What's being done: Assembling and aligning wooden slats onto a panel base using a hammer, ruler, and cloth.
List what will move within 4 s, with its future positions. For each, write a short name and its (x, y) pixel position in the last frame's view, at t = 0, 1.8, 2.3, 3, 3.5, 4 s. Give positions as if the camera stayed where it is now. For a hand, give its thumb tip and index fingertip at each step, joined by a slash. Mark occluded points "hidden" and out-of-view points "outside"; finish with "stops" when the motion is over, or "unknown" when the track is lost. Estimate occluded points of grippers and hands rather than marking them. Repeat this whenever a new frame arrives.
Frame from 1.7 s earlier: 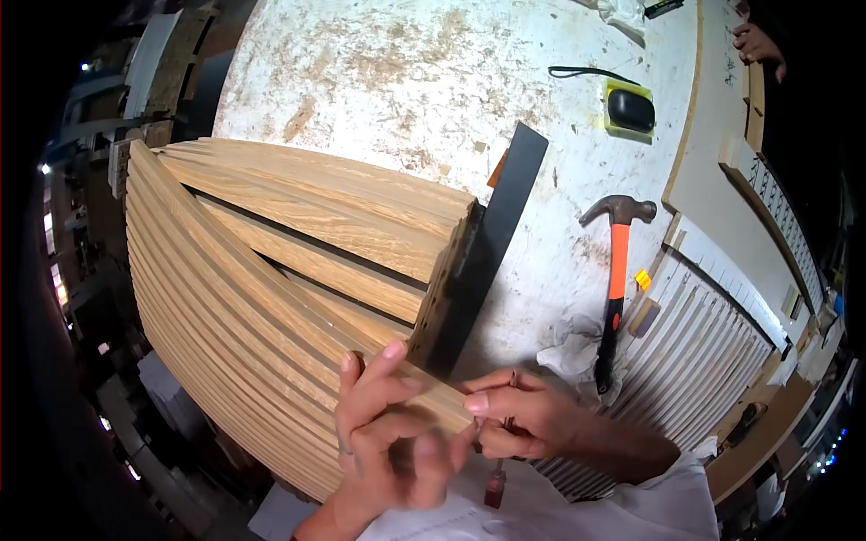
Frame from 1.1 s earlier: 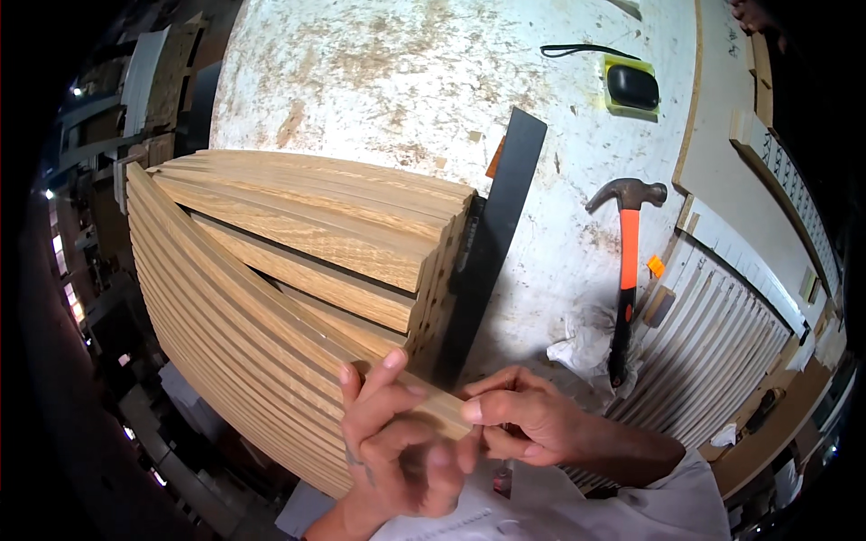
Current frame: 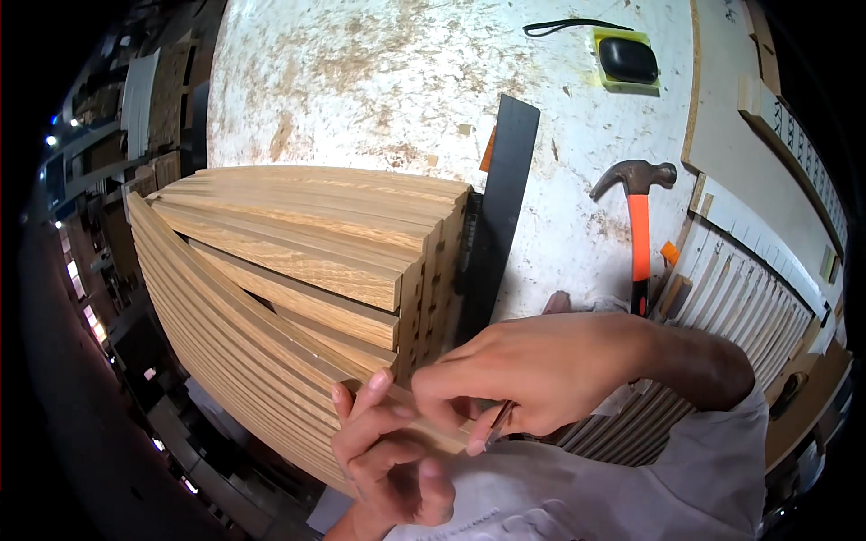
slatted wooden panel: (244, 362) (254, 355) (256, 355) (263, 354) (253, 364) (240, 362)
red-handled screwdriver: (539, 352) (515, 374) (505, 371) (486, 349) (492, 336) (588, 322)
left hand: (434, 458)/(412, 446) (432, 459)/(415, 443) (435, 462)/(418, 444) (442, 465)/(414, 457) (453, 456)/(435, 439) (484, 438)/(486, 416)
right hand: (473, 448)/(467, 420) (487, 442)/(475, 426) (499, 429)/(476, 405) (488, 432)/(482, 424) (500, 399)/(491, 383) (549, 280)/(563, 238)

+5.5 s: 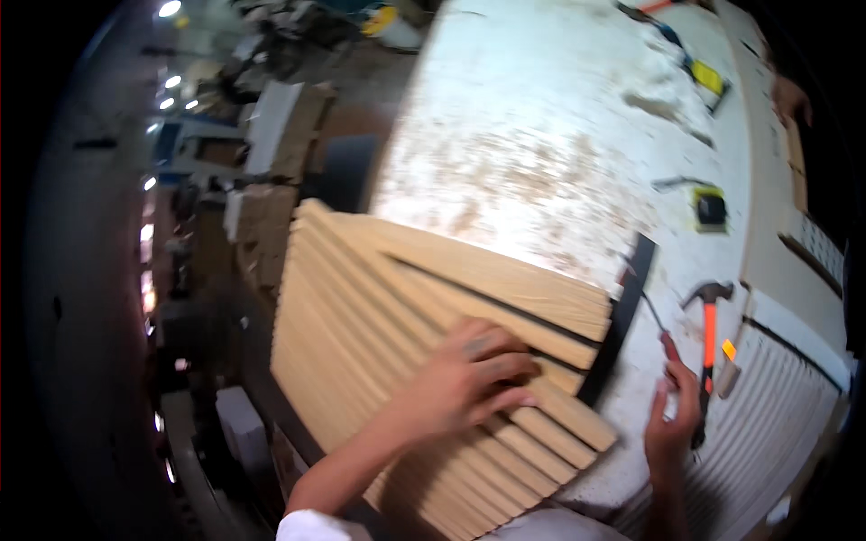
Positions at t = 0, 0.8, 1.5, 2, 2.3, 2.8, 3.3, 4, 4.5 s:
slatted wooden panel: (399, 392) (409, 354) (442, 341) (440, 389) (423, 373) (423, 373) (427, 366) (437, 380) (429, 385)
claw hammer with orange and black handle: (709, 352) (709, 352) (709, 352) (709, 352) (714, 350) (750, 330) outside outside (668, 428)
red-handled screwdriver: (662, 329) (664, 353) (664, 375) stops
left hand: (534, 403)/(533, 369) (311, 309)/(323, 313) (287, 356)/(283, 348) (312, 308)/(318, 312) (610, 349)/(607, 340) (474, 307)/(476, 299) (322, 236)/(322, 226) (575, 352)/(580, 343) (573, 360)/(578, 343)
right hand: (668, 388)/(674, 369) (562, 519)/(578, 500) (504, 527)/(512, 514) (549, 518)/(565, 511) (689, 434)/(689, 438) (739, 341)/(745, 336) outside outside (625, 459)/(629, 450)

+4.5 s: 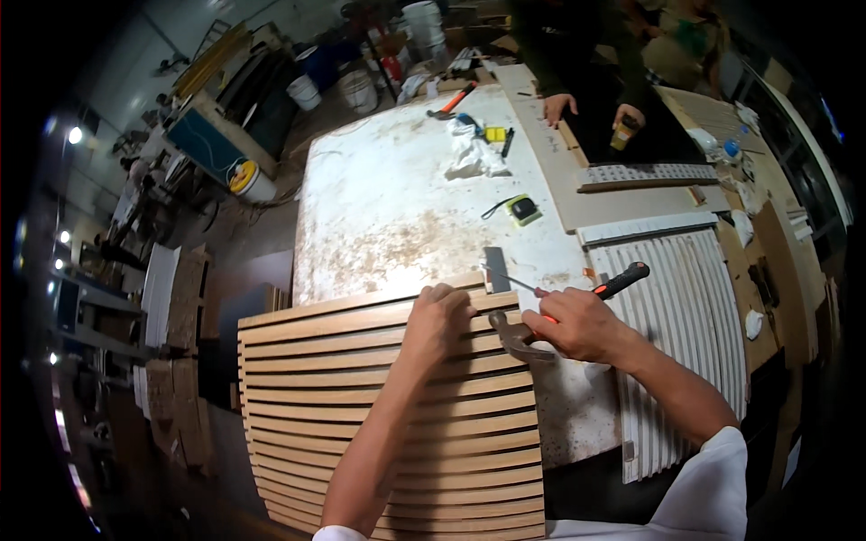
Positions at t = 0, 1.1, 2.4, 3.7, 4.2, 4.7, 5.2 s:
claw hammer with orange and black handle: (562, 314) (571, 352) hidden hidden hidden hidden hidden
red-handled screwdriver: (533, 289) (533, 289) (669, 326) (133, 539) outside (251, 424) (252, 360)
white cloth rag: (591, 342) (591, 342) (540, 386) (380, 454) (413, 456) (396, 400) (346, 367)
left hand: (470, 310)/(467, 301) (524, 299)/(522, 281) (469, 421)/(474, 389) (294, 522)/(276, 491) (272, 519)/(229, 495) (234, 397)/(248, 382) (254, 347)/(246, 340)
right hand: (540, 327)/(534, 316) (568, 351)/(569, 340) (658, 345)/(639, 338) (242, 538)/(268, 540) (340, 510)/(352, 483) (279, 378)/(315, 381) (304, 366)/(312, 357)

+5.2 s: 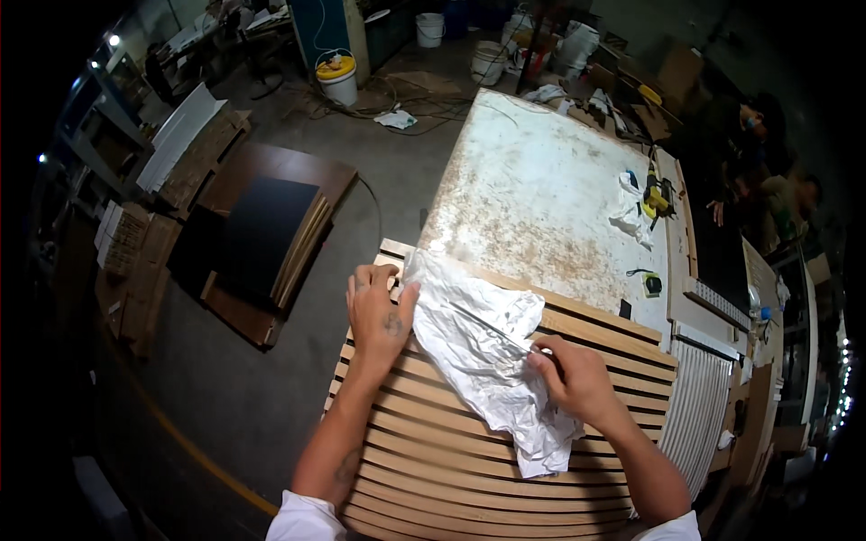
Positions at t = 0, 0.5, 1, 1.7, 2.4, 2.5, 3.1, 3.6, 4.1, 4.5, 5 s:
red-handled screwdriver: (511, 338) (531, 334) (528, 334) (532, 319) (506, 303) (463, 297) (630, 377) (590, 302) (502, 335) (499, 319) (496, 321)
white cloth rag: (490, 354) (521, 366) (522, 367) (526, 349) (509, 324) (470, 305) (543, 397) (522, 347) (501, 332) (518, 332) (514, 334)
left hand: (413, 291)/(396, 273) (461, 329)/(451, 300) (469, 351)/(472, 335) (478, 348)/(468, 327) (470, 340)/(449, 306) (456, 337)/(434, 304) (489, 452)/(490, 420) (440, 333)/(448, 320) (429, 290)/(425, 286) (442, 318)/(440, 311) (452, 334)/(436, 329)
right hand: (535, 360)/(539, 350) (550, 348)/(551, 334) (539, 348)/(539, 330) (552, 330)/(539, 310) (524, 320)/(507, 297) (495, 313)/(476, 291) (606, 431)/(611, 422) (597, 336)/(589, 336) (550, 372)/(529, 342) (537, 348)/(513, 322) (534, 347)/(503, 321)

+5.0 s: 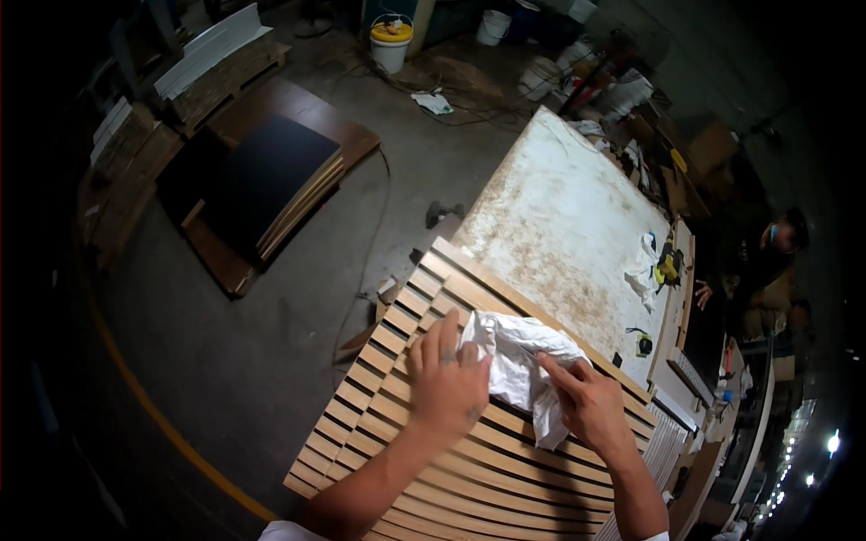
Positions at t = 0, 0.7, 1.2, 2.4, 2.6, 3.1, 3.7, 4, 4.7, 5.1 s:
slatted wooden panel: (480, 440) (480, 440) (480, 440) (480, 440) (480, 440) (478, 444) (478, 443) (478, 438) (479, 430) (425, 370)
red-handled screwdriver: (530, 353) (511, 338) (517, 336) (654, 430) (666, 438) hidden hidden hidden hidden (597, 491)
white cloth rag: (525, 362) (521, 346) (529, 340) (715, 435) (648, 395) (639, 382) stops
left hand: (486, 357)/(469, 347) (485, 365)/(472, 352) (484, 363)/(474, 345) (428, 357)/(434, 317) (414, 344)/(406, 300) (470, 357)/(475, 349) (465, 376)/(459, 360) (422, 341)/(406, 310) (355, 406)/(341, 377) (285, 380)/(275, 360)
right hand: (559, 387)/(541, 357) (549, 377)/(527, 346) (552, 374)/(530, 341) (700, 456)/(699, 461) (666, 453)/(674, 451) (637, 484)/(634, 489) (638, 481)/(639, 486) (638, 468)/(634, 480) (604, 505)/(602, 497) (579, 503)/(581, 503)

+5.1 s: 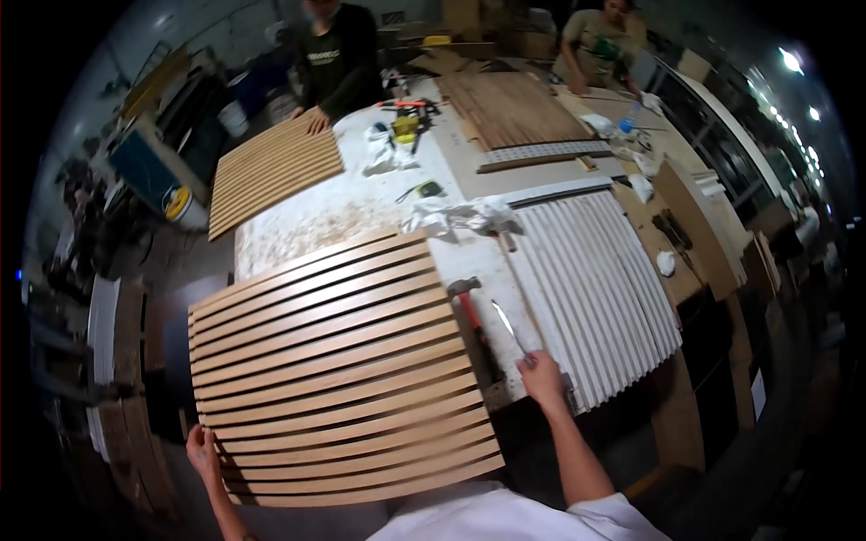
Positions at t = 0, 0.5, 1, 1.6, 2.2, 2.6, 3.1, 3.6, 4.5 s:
slatted wooden panel: (338, 372) (346, 367) (345, 373) (321, 368) (323, 366) (330, 365) (362, 383) (363, 377) (344, 376)
claw hammer with orange and black handle: (474, 322) (493, 320) (530, 369) (505, 373) (524, 365) (523, 368) (523, 397) (524, 399) (578, 393)
red-handled screwdriver: (514, 338) (522, 294) stops
left hand: (208, 430)/(202, 425) (220, 430)/(213, 427) (223, 458)/(222, 454) (247, 477)/(237, 472) (245, 475)/(233, 471) (238, 461)/(230, 458) (229, 468)/(226, 469) (228, 467)/(226, 468) (460, 426)/(465, 405)
right hand: (518, 363)/(529, 360) (497, 331)/(496, 325) (522, 375)/(523, 365) (511, 387)/(527, 365) (532, 370)/(540, 356) (535, 381)/(536, 369) (517, 421)/(518, 399) (515, 425)/(511, 402) (564, 398)/(560, 388)

